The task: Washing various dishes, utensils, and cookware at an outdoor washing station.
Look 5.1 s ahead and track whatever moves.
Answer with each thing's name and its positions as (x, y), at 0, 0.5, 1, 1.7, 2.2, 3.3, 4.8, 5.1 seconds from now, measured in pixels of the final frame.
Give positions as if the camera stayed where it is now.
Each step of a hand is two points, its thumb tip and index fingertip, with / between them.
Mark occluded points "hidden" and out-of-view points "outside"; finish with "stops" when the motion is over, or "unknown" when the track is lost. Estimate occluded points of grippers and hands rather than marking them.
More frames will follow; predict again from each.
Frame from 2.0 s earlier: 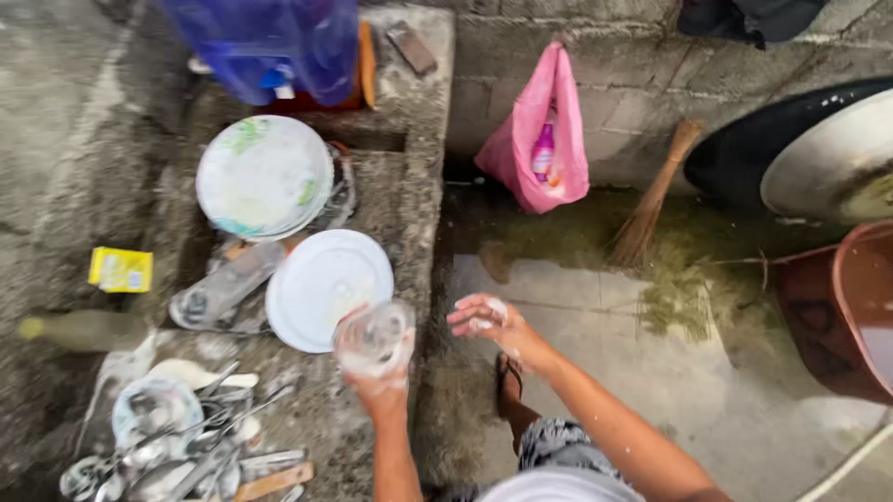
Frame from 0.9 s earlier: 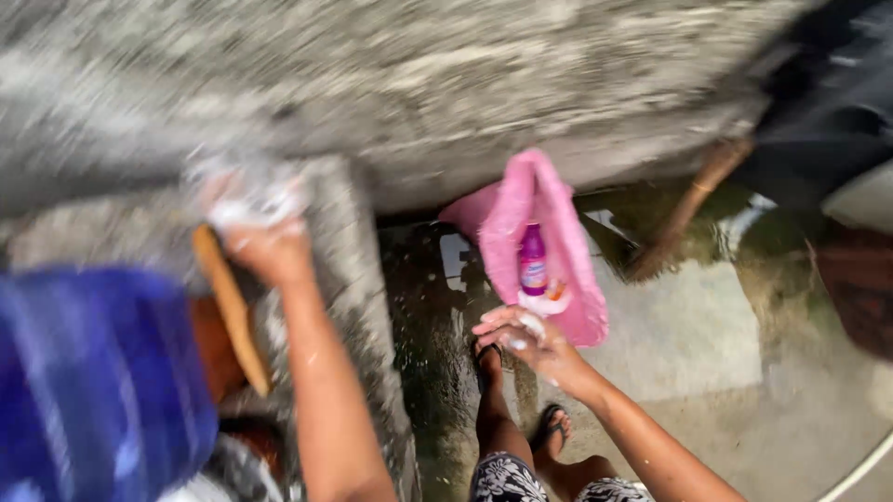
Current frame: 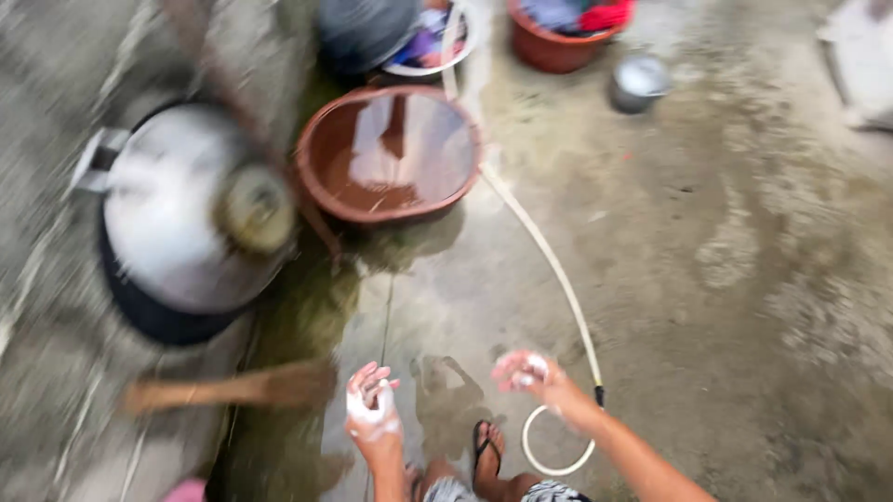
white water hose: (557, 272) (557, 272) (557, 272) (557, 272) (469, 153) (524, 59) (592, 425) (663, 477)
left hand: (381, 384)/(368, 366) (479, 274)/(474, 265) (520, 158)/(519, 153) (444, 154)/(441, 150) (468, 147)/(457, 144) (499, 132)/(494, 128) (714, 438)/(724, 466) outside
right hand: (514, 379)/(503, 367) (612, 218)/(601, 215) (638, 176)/(645, 187) (541, 132)/(553, 136) (523, 161)/(531, 168) outside (687, 262)/(695, 286) (823, 342)/(815, 374)

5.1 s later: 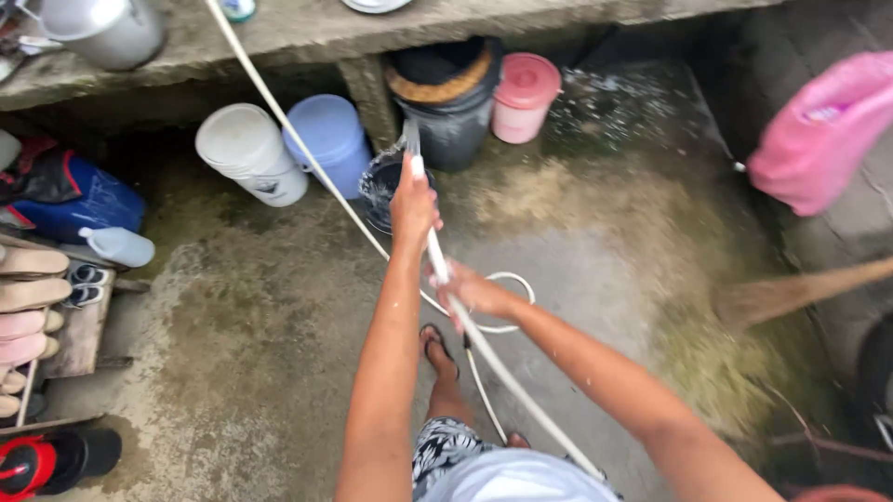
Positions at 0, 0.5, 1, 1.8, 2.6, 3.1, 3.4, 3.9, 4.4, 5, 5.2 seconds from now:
white water hose: (438, 262) (286, 147) (308, 52) outside outside outside outside outside outside outside outside
large aluminum pot lid: (377, 4) (377, 4) (376, 43) (355, 15) outside outside outside outside outside stops
left hand: (420, 178)/(406, 154) (328, 87)/(329, 64) (371, 57)/(375, 41) (332, 64)/(343, 53) outside (300, 19)/(307, 6) (269, 7)/outside (247, 51)/(249, 43) (256, 54)/(262, 48) (351, 28)/(358, 19) (360, 12)/(364, 4)
right hand: (432, 282)/(428, 268) (370, 106)/(365, 112) (397, 73)/(401, 45) (376, 99)/(357, 77) outside outside/(365, 6) outside/(346, 6) outside outside/(249, 11) (398, 46)/(398, 41) (393, 19)/(396, 22)

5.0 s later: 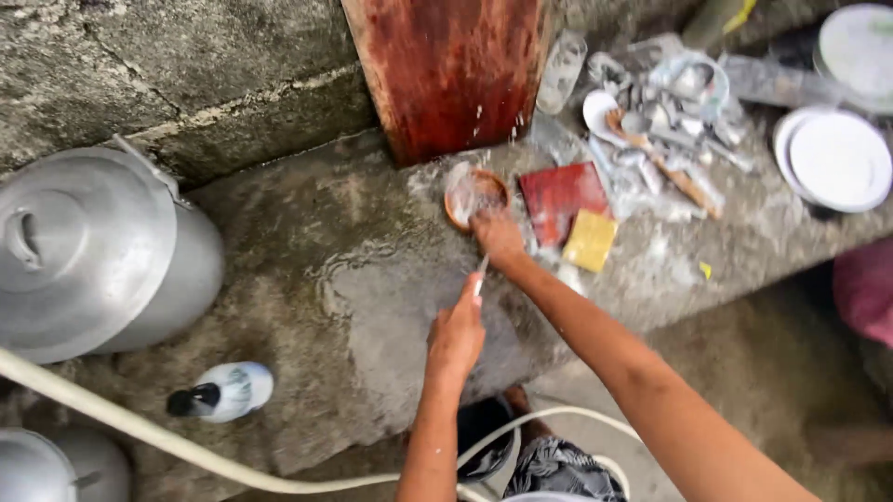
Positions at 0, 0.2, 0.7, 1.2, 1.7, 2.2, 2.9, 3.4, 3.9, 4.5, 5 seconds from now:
white water hose: (477, 289) (486, 260) (457, 288) (451, 320) (439, 320) (576, 269) (511, 203) (498, 206) (513, 166) (577, 156) (596, 160)
small round wooden bowl: (474, 198) (476, 186) (458, 230) (429, 258) (422, 241) (432, 246) stops
yellow sponge: (589, 240) (589, 240) (589, 240) (589, 240) (589, 240) (610, 217) (542, 187) stops
small square red wooden board: (564, 201) (564, 201) (564, 201) (564, 201) (564, 201) (564, 201) (563, 184) (484, 107) stops
tall clear drinking glass: (561, 71) (561, 71) (561, 71) (561, 71) (561, 71) (561, 71) (561, 71) (561, 71) (561, 71) (562, 55) (584, 110)
left hand: (474, 297)/(473, 269) (485, 273)/(478, 246) (459, 297)/(447, 275) (455, 332)/(440, 308) (447, 334)/(431, 310) (576, 279)/(566, 255) (522, 214)/(501, 188) (504, 217)/(487, 193) (521, 175)/(509, 155) (580, 165)/(566, 145) (597, 168)/(587, 144)
right hand: (483, 226)/(479, 218) (481, 206)/(483, 206) (458, 273)/(450, 265) (440, 280)/(424, 263) (400, 280)/(391, 251) (559, 262)/(542, 215) (541, 233)/(525, 162) (469, 142)/(463, 123) (481, 122)/(485, 95) (529, 96)/(554, 62) (587, 99)/(548, 129)

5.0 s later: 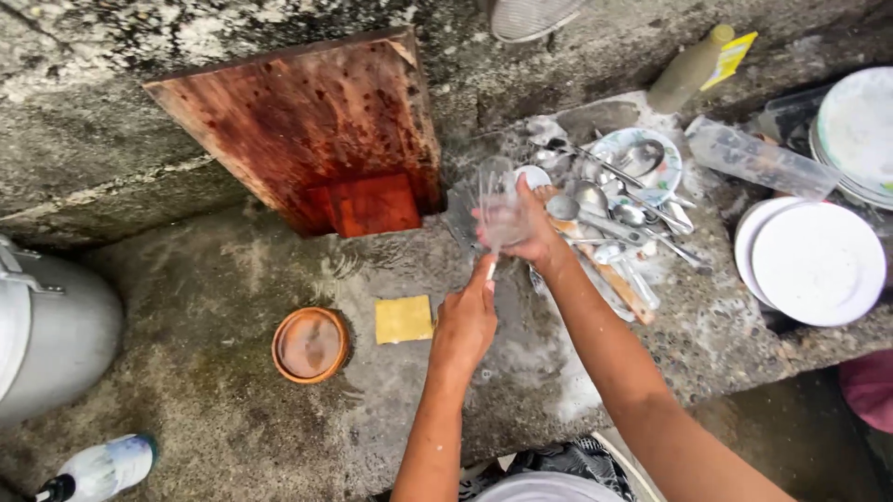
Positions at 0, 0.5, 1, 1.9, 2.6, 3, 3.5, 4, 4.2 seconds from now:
white water hose: (491, 271) (492, 260) (483, 261) (469, 262) (437, 282) (431, 278) (425, 274) (434, 292) (433, 298)
tall clear drinking glass: (498, 202) (513, 232) (511, 232) (494, 211) (458, 235) (438, 242) (425, 241) (428, 249) (425, 235)
left hand: (489, 281)/(487, 249) (492, 272)/(494, 241) (485, 275)/(487, 246) (468, 276)/(466, 244) (439, 296)/(434, 266) (433, 291)/(426, 262) (427, 287)/(419, 260) (436, 305)/(427, 275) (432, 310)/(423, 282)
right hand: (525, 174)/(483, 199) (510, 246)/(506, 210) (519, 238)/(510, 207) (515, 217)/(490, 187) (454, 258)/(451, 209) (437, 264)/(435, 219) (434, 235)/(436, 232) (423, 267)/(421, 229) (429, 221)/(432, 212)

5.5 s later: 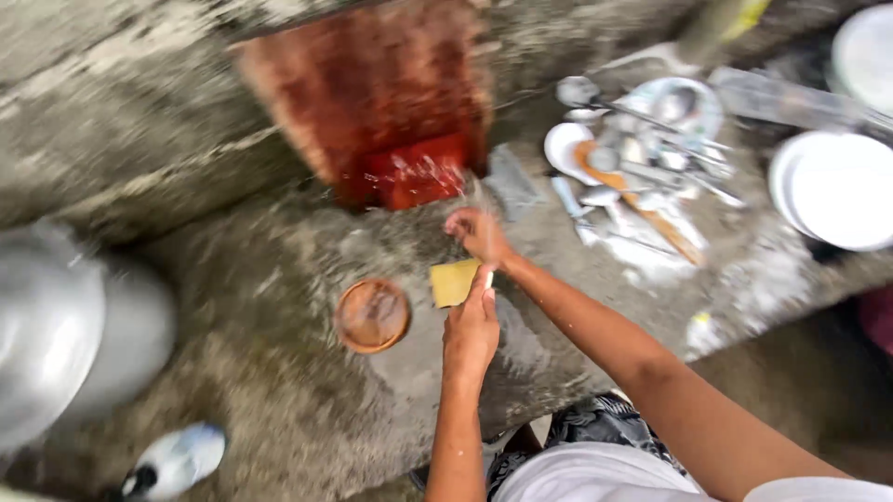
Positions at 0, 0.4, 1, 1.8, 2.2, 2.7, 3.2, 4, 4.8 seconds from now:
white water hose: (488, 280) (701, 255) (847, 244) (652, 341) (651, 344) (679, 317) (628, 315) (563, 369) (574, 334)
yellow sponge: (453, 282) (453, 282) (453, 282) (453, 282) (453, 282) (453, 282) (453, 282) (453, 282) (534, 125)
small white plate: (844, 190) (844, 190) (799, 209) (589, 272) (593, 258) (630, 248) (614, 231) (494, 308) (454, 370)
larger white plate: (781, 184) (781, 184) (757, 182) (581, 293) (620, 293) stops
left hand: (489, 291)/(486, 264) (698, 268)/(700, 240) (846, 258)/(840, 232) (657, 354)/(640, 323) (655, 373)/(642, 341) (686, 331)/(663, 296) (640, 321)/(617, 292) (574, 376)/(548, 349) (576, 350)/(563, 317)
right hand: (457, 226)/(451, 223) (658, 191)/(657, 191) (845, 208)/(869, 206) (627, 259)/(648, 233) (636, 241)/(659, 229) (668, 250)/(663, 235) (652, 298)/(664, 296) (532, 272)/(522, 255) (547, 167)/(551, 139)

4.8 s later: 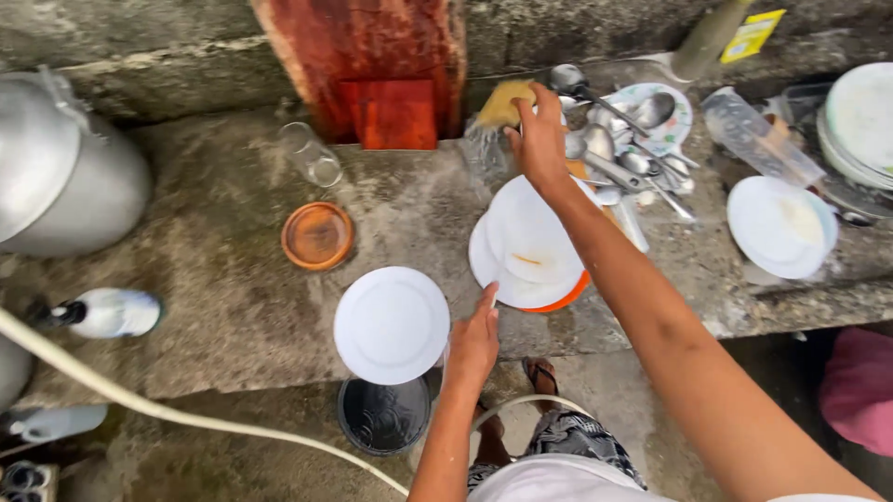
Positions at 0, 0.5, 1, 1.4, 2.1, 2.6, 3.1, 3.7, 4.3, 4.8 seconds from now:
white water hose: (494, 297) (549, 270) (567, 281) (564, 282) (463, 309) (504, 297) (572, 295) (547, 228) (490, 283) (471, 312)
yellow sponge: (505, 103) (598, 66) stops
small white plate: (537, 229) (574, 198) (553, 213) (520, 188) (415, 280) (403, 304) stops
larger white plate: (505, 269) (505, 269) (505, 269) (505, 269) (505, 269) (533, 246) (553, 239) (566, 216) (532, 200) (434, 249)
left hand: (492, 310)/(489, 280) (548, 287)/(546, 257) (562, 292)/(555, 256) (564, 295)/(557, 257) (468, 319)/(458, 290) (507, 305)/(502, 280) (574, 309)/(566, 277) (550, 245)/(543, 213) (494, 292)/(485, 259) (475, 324)/(467, 293)
right hand: (506, 142)/(511, 114) (598, 196)/(606, 190) (568, 272)/(580, 272) (557, 221)/(555, 203) (459, 238)/(462, 225) (501, 257)/(515, 215) (538, 293)/(519, 266) (569, 194)/(558, 180) (537, 248)/(524, 246) (461, 300)/(445, 293)

